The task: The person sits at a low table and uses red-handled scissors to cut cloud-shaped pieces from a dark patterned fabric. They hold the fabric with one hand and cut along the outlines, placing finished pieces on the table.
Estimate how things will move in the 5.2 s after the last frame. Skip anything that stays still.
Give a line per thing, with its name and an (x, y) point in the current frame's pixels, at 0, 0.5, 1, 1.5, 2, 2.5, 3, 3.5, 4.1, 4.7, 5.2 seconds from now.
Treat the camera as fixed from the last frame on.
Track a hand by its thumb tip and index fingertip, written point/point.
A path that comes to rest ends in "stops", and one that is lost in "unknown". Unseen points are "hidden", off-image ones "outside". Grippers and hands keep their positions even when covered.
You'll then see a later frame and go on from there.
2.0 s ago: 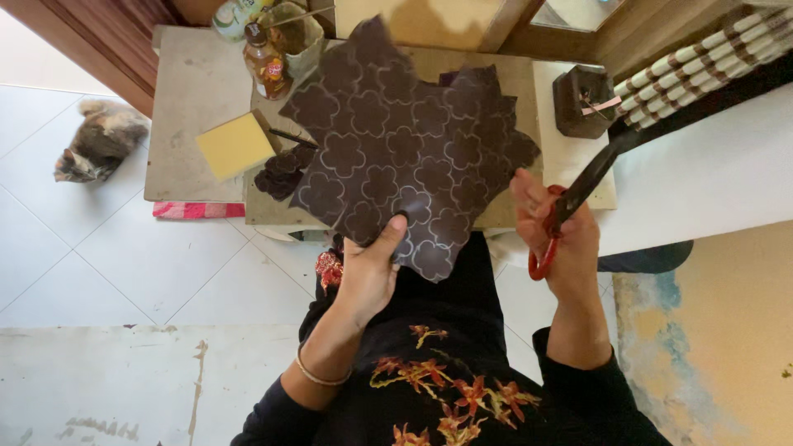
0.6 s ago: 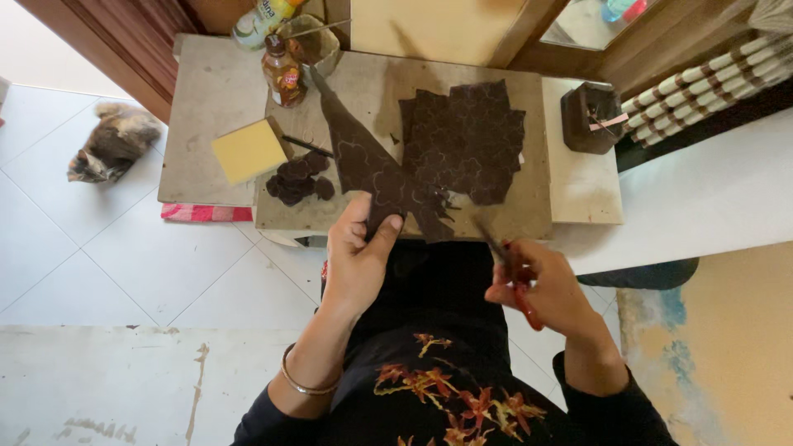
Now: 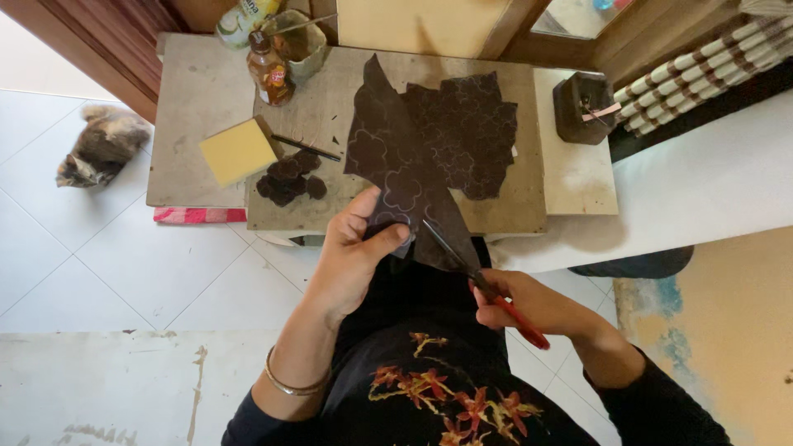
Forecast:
red-handled scissors: (478, 280) (468, 287) (453, 282) (447, 289) (448, 290) (451, 290) (453, 285) (451, 278) (446, 244) (452, 246) (456, 262)
dark patterned fabric sheet: (396, 167) (404, 170) (422, 162) (419, 172) (418, 167) (431, 175) (431, 170) (428, 168) (421, 147) (419, 152) (411, 167)
left hand: (406, 229)/(410, 191) (402, 227)/(405, 189) (410, 207)/(418, 200) (398, 216)/(398, 231) (407, 222)/(400, 224) (417, 234)/(410, 233) (408, 223)/(401, 226) (404, 219)/(396, 225) (399, 187)/(399, 185) (399, 189)/(401, 187) (404, 205)/(393, 188)
right hand: (476, 317)/(485, 305) (464, 322)/(483, 315) (446, 318)/(446, 316) (443, 316)/(437, 314) (452, 310)/(433, 317) (445, 314)/(440, 318) (449, 312)/(443, 307) (447, 307)/(442, 300) (442, 261)/(445, 272) (455, 266)/(446, 269) (447, 287)/(451, 282)

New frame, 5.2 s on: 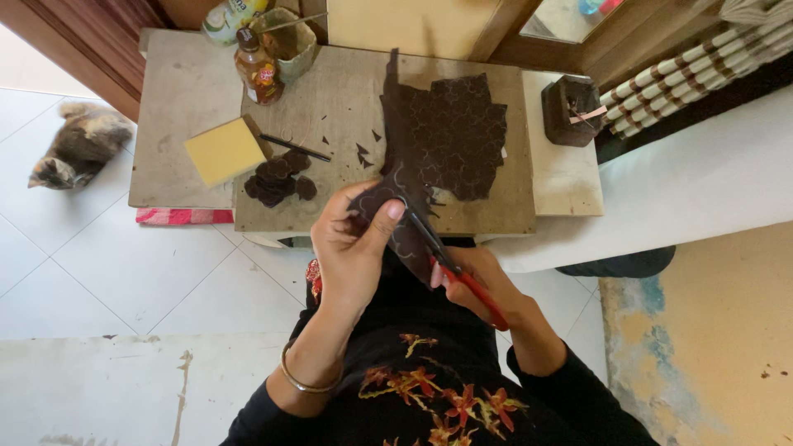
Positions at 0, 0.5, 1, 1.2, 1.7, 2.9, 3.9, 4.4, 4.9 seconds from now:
red-handled scissors: (447, 263) (449, 266) (455, 269) (455, 269) (442, 271) (431, 259) (438, 258) stops
dark patterned fabric sheet: (403, 167) (411, 169) (415, 172) (416, 168) (484, 182) (430, 150) (454, 154) (448, 144) (452, 145)
left hand: (396, 206)/(385, 188) (404, 216)/(394, 201) (409, 219)/(401, 206) (410, 220)/(398, 204) (405, 221)/(421, 194) (396, 214)/(390, 213) (400, 221)/(384, 230) (395, 210)/(386, 218) (397, 218)/(390, 223)
right hand: (439, 288)/(442, 283) (447, 293)/(454, 292) (482, 309)/(444, 293) (480, 310)/(441, 295) (468, 306)/(422, 297) (436, 282)/(425, 288) (469, 302)/(426, 288) (465, 293)/(419, 284) (465, 299)/(432, 290)

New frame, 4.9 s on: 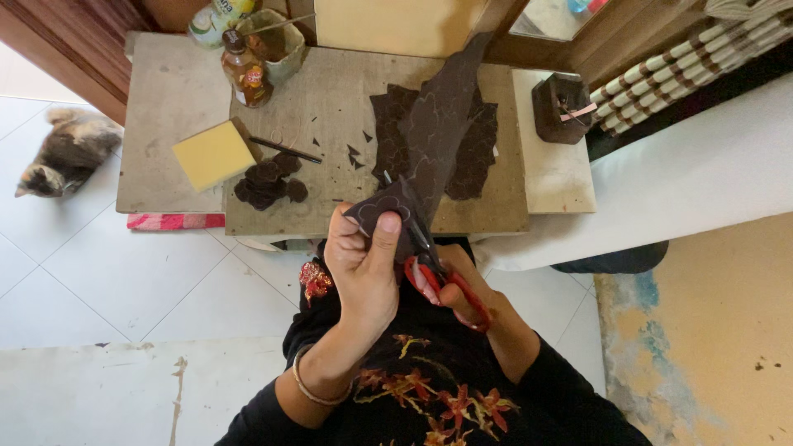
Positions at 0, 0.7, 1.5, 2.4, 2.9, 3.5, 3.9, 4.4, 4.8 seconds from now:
red-handled scissors: (429, 254) (443, 258) (440, 238) (407, 187) (446, 186) (454, 268) (459, 278) (465, 287) (471, 291)
dark patterned fabric sheet: (434, 142) (394, 162) (403, 153) (377, 166) (343, 180) stops
small dark fabric cutout: hidden hidden (381, 197) (363, 149) (354, 148) (411, 228) (415, 239) (417, 249) (415, 254)
left hand: (387, 218)/(380, 223) (401, 220)/(391, 220) (391, 193)/(389, 200) (376, 134)/(372, 136) (363, 149)/(364, 146) (423, 233)/(425, 234) (430, 247)/(427, 251) (433, 259)/(429, 262) (431, 264)/(425, 266)
right hand: (457, 298)/(425, 290) (472, 298)/(440, 285) (451, 269)/(452, 269) (401, 172)/(408, 208) (441, 200)/(426, 205) (472, 313)/(433, 280) (493, 332)/(446, 301) (516, 337)/(465, 322) (518, 341)/(481, 325)

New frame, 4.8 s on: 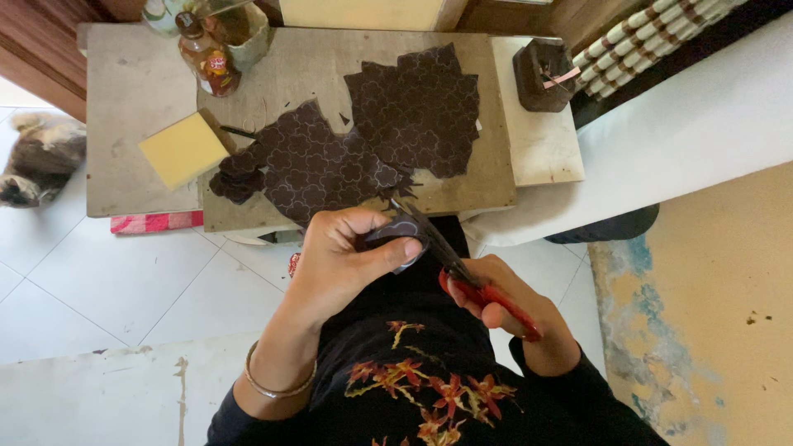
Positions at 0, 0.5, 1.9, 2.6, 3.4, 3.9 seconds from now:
red-handled scissors: (457, 270) (459, 273) (447, 262) (438, 257) (460, 229) (448, 251)
small dark fabric cutout: (396, 237) (391, 237) (394, 217) (384, 204) (379, 184) (399, 209)
left hand: (413, 246)/(408, 248) (405, 251)/(402, 250) (411, 221)/(406, 222) (406, 215)/(399, 209) (390, 198)/(396, 182) (407, 225)/(403, 207)
right hand: (505, 317)/(471, 303) (493, 318)/(471, 301) (477, 312)/(453, 295) (462, 306)/(435, 286) (484, 273)/(438, 257) (471, 305)/(433, 269)

